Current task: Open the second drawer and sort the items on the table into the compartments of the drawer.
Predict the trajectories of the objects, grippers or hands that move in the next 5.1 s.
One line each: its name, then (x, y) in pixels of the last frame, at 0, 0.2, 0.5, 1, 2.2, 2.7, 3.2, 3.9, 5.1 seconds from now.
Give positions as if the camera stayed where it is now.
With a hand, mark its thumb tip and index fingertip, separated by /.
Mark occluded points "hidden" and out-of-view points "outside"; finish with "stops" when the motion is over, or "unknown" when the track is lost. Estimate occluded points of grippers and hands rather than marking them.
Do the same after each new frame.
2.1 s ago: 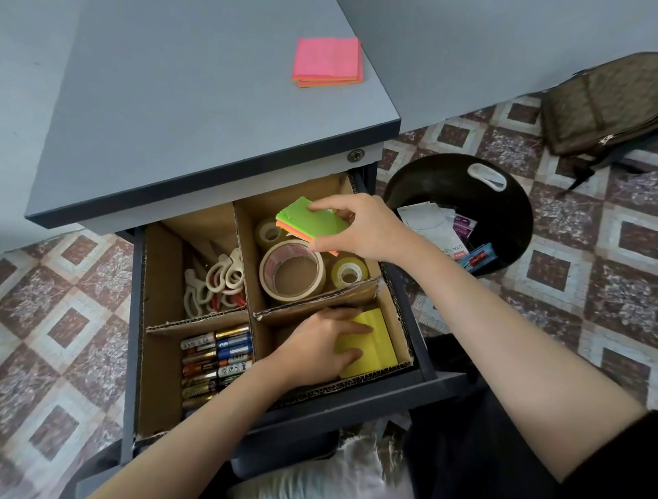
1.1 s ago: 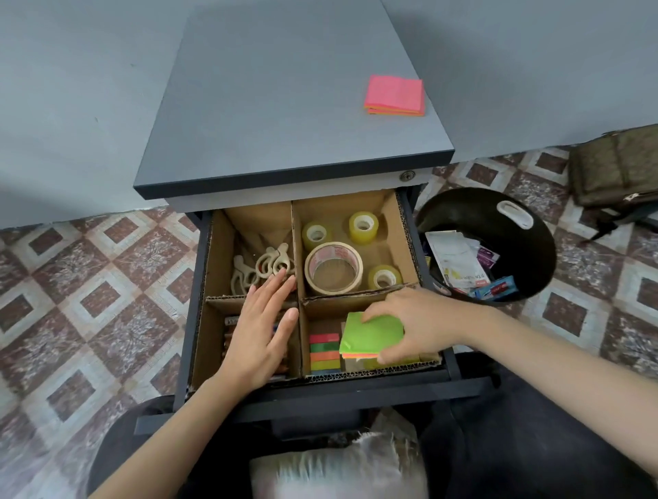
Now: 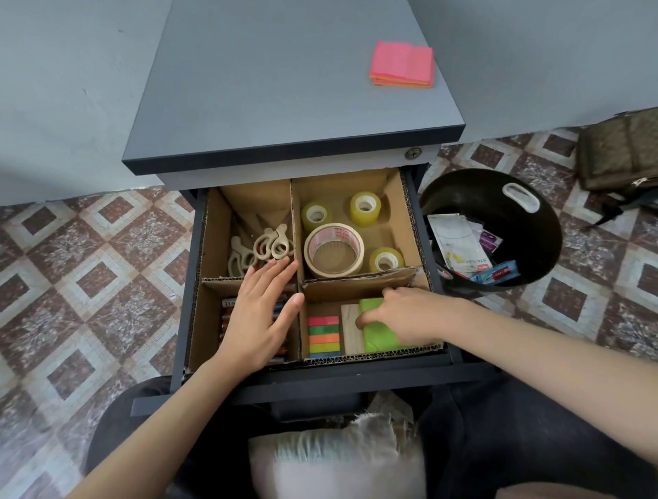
pink sticky note pad: (402, 62) (402, 62) (402, 62) (402, 62) (405, 68) (350, 61) (349, 185) (383, 318) (397, 323)
pink sticky note pad: (401, 82) (401, 82) (401, 82) (401, 82) hidden (406, 72) (441, 71) (349, 216) (371, 214)
left hand: (302, 290)/(299, 257) (302, 289)/(300, 256) (302, 292)/(299, 257) (303, 294)/(298, 257) (400, 91)/(418, 33) (356, 83)/(356, 21) (372, 226)/(364, 166) (391, 342)/(392, 301) (397, 331)/(404, 312)
right hand: (394, 310)/(349, 317) (392, 315)/(346, 317) (397, 310)/(338, 294) (393, 322)/(375, 302) (420, 89)/outside (404, 96)/(420, 22) (440, 87)/(460, 76) (355, 227)/(352, 220) (370, 224)/(370, 217)

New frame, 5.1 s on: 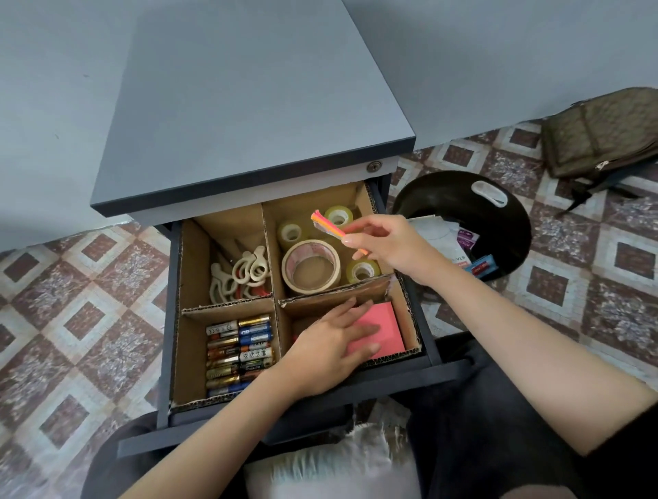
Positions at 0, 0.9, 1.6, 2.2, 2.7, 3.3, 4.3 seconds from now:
pink sticky note pad: (335, 230) (361, 334) (361, 339) stops
gray drawer with cardboard dividers: (288, 303) (288, 303) (288, 303) (288, 303) (288, 303) (288, 303) (279, 250)
left hand: (377, 339)/(383, 319) (291, 327)/(284, 282) (291, 325)/(286, 283) (289, 325)/(285, 283) (289, 316)/(281, 282) (259, 419)/(270, 476) (256, 300)/(275, 315)
right hand: (338, 239)/(338, 232) (377, 328)/(332, 305) (363, 321)/(321, 317) (332, 322)/(325, 298) (340, 329)/(329, 296) (309, 405)/(317, 454) (309, 280)/(304, 317)

